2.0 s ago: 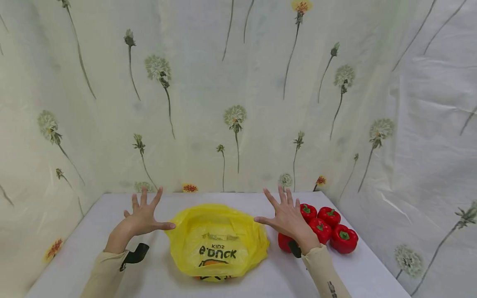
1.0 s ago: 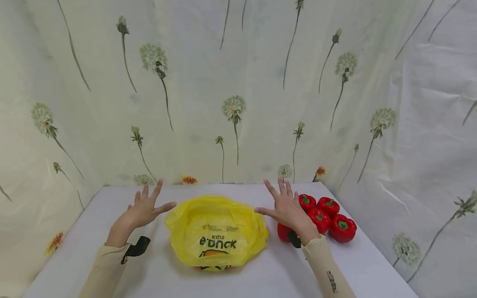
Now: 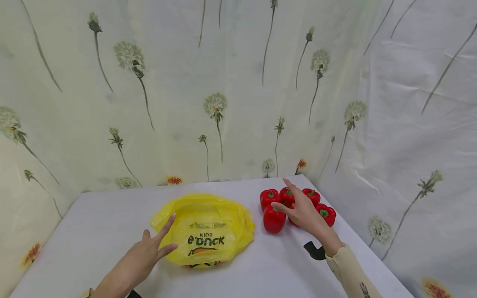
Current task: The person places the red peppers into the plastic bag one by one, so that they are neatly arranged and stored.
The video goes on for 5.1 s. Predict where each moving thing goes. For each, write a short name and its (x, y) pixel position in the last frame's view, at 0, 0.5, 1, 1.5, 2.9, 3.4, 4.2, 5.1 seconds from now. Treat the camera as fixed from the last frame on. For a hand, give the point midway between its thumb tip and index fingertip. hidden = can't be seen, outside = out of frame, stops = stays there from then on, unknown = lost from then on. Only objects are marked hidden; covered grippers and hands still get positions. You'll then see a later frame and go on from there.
red bell pepper: (274, 219) (274, 219) (274, 218) (274, 218) (271, 219) (270, 219) (269, 214) (258, 207)
right hand: (285, 190) (285, 206) (284, 212) (284, 212) (282, 214) (282, 213) (281, 208) (270, 203)

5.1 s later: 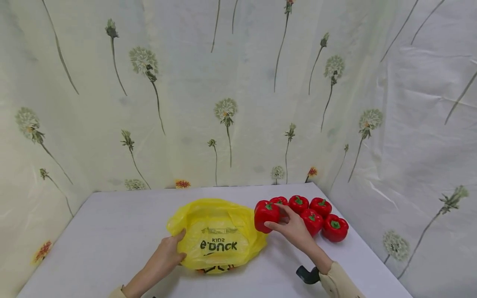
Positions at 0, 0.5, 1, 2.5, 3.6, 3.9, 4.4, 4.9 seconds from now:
red bell pepper: (267, 216) (250, 213) (236, 211) (208, 211) (203, 217) (201, 219) stops
right hand: (279, 211) (262, 208) (248, 206) (221, 204) (216, 211) (214, 213) stops

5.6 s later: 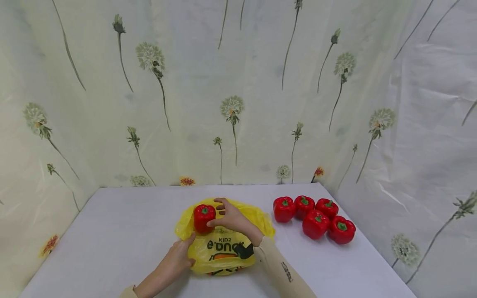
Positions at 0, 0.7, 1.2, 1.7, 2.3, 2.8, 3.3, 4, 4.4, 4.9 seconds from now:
right hand: (221, 209) (224, 207) (227, 210) (236, 214) (248, 216) (264, 219) (277, 221) (310, 209) (320, 205) (325, 208)

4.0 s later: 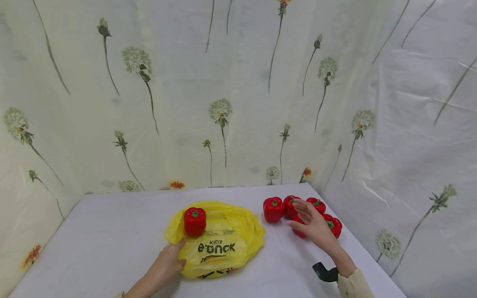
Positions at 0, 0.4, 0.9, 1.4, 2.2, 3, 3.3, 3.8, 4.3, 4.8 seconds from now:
right hand: (298, 208) (308, 204) (313, 206) (314, 209) (306, 217) stops

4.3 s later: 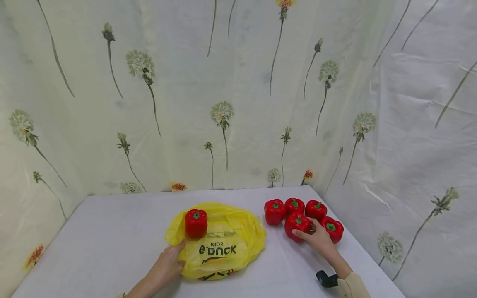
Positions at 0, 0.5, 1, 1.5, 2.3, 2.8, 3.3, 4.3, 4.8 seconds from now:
red bell pepper: (297, 226) (297, 226) (295, 226) (292, 222) (281, 217) (272, 214) (254, 212) (232, 209) (224, 214)
right hand: (307, 222) (307, 222) (306, 221) (303, 218) (294, 213) (283, 211) (266, 207) (242, 205) (235, 210)

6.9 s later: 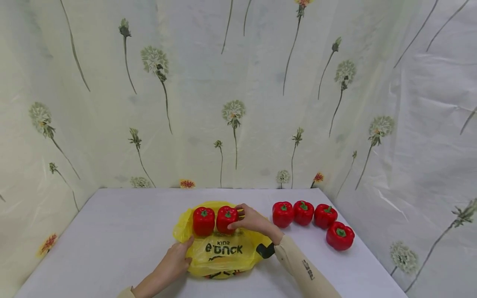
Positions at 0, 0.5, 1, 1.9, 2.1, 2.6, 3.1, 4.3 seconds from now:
right hand: (241, 215) (244, 212) (249, 214) (265, 218) (270, 218) (285, 222) (298, 219) (347, 215)

